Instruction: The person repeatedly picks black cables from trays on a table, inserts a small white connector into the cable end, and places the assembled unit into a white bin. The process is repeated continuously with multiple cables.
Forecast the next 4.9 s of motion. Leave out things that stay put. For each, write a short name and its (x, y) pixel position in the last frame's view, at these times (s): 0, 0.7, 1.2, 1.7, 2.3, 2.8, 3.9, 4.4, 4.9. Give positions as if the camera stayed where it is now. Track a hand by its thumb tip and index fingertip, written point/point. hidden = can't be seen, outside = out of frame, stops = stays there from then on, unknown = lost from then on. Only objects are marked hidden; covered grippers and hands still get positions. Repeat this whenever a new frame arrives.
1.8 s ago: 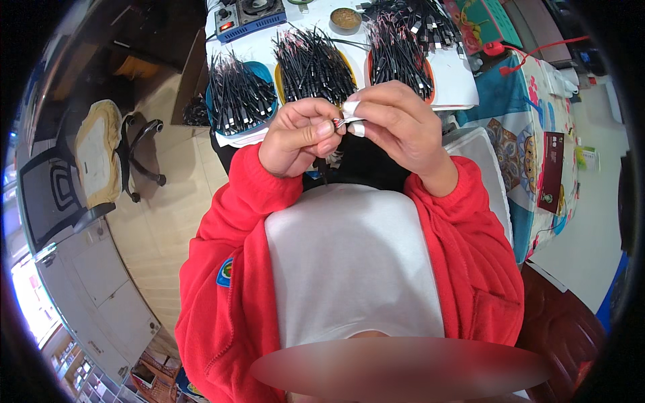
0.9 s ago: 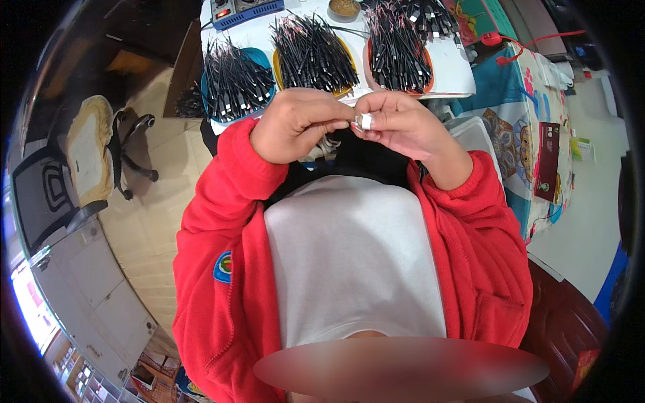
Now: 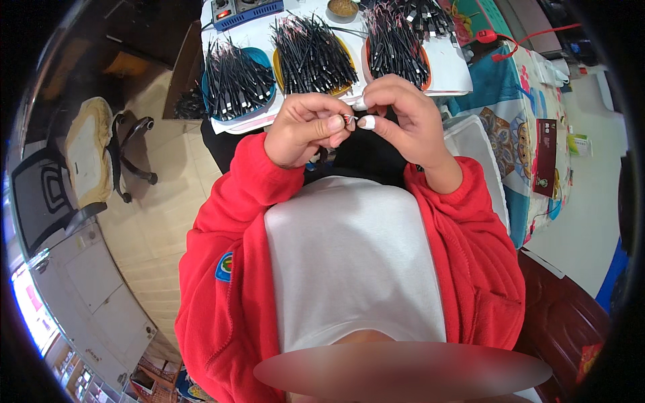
bundle of black cables: (326, 151) (340, 124) (290, 75) (275, 86) (269, 85) (237, 100) (263, 99) (428, 144) (459, 163)
left hand: (339, 122)/(350, 118) (356, 98)/(367, 93) (339, 2)/(340, 1) (329, 11)/(334, 10) (325, 4)/(326, 2) outside outside (422, 106)/(420, 59) (323, 121)/(329, 107)
right hand: (367, 120)/(365, 106) (374, 97)/(374, 88) (387, 78)/(376, 73) (381, 89)/(375, 81) (377, 97)/(370, 88) (361, 106)/(355, 101) (365, 106)/(356, 104) (450, 146)/(432, 132) (455, 175)/(455, 179)

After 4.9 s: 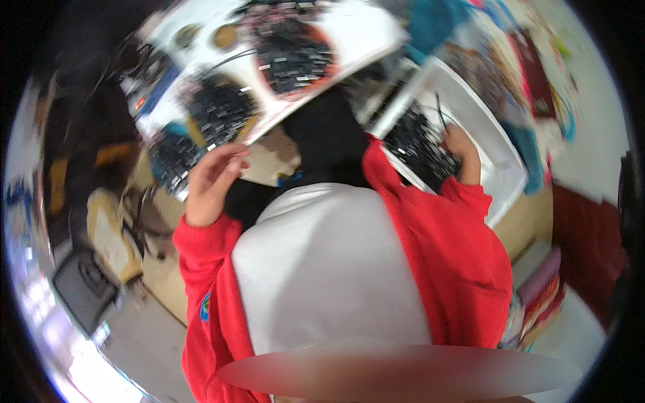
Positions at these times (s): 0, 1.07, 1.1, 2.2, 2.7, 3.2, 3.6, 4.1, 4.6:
short black cable: hidden (173, 162) (173, 162) (194, 188) (211, 179) (208, 177) (212, 182) (217, 192) (242, 172)
short black cable: hidden hidden hidden (223, 119) (227, 179) (208, 172) (212, 178) hidden hidden
left hand: (238, 165)/(241, 147) (168, 166)/(165, 166) (168, 166)/(163, 165) (165, 159)/(172, 152) (183, 156)/(189, 147) (191, 162)/(206, 159) (194, 170)/(214, 174) (206, 172)/(214, 163) (224, 151)/(240, 140)
right hand: (442, 131)/(444, 135) (316, 139)/(327, 133) (311, 142)/(322, 135) (209, 105)/(218, 103) (221, 165)/(221, 156) (202, 138)/(196, 132) (204, 148)/(199, 143) (206, 152)/(201, 151) (242, 116)/(231, 115)

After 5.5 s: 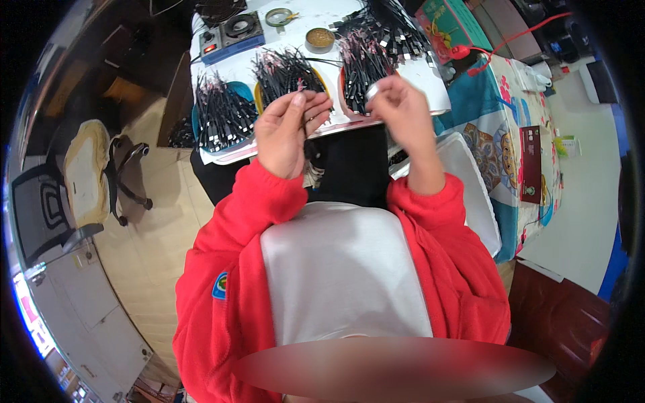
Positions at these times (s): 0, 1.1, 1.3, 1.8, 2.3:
short black cable: (307, 151) (309, 166) (311, 166) (316, 165) (314, 152)
short black cable: (379, 107) (318, 112) (326, 115) hidden hidden
left hand: (297, 96)/(311, 93) (311, 115)/(325, 116) (316, 116)/(331, 121) (329, 132)/(342, 134) (322, 113)/(331, 121)
right hand: (373, 97)/(373, 94) (331, 104)/(320, 103) (345, 98)/(332, 94) (340, 113)/(332, 117) (400, 13)/(408, 15)

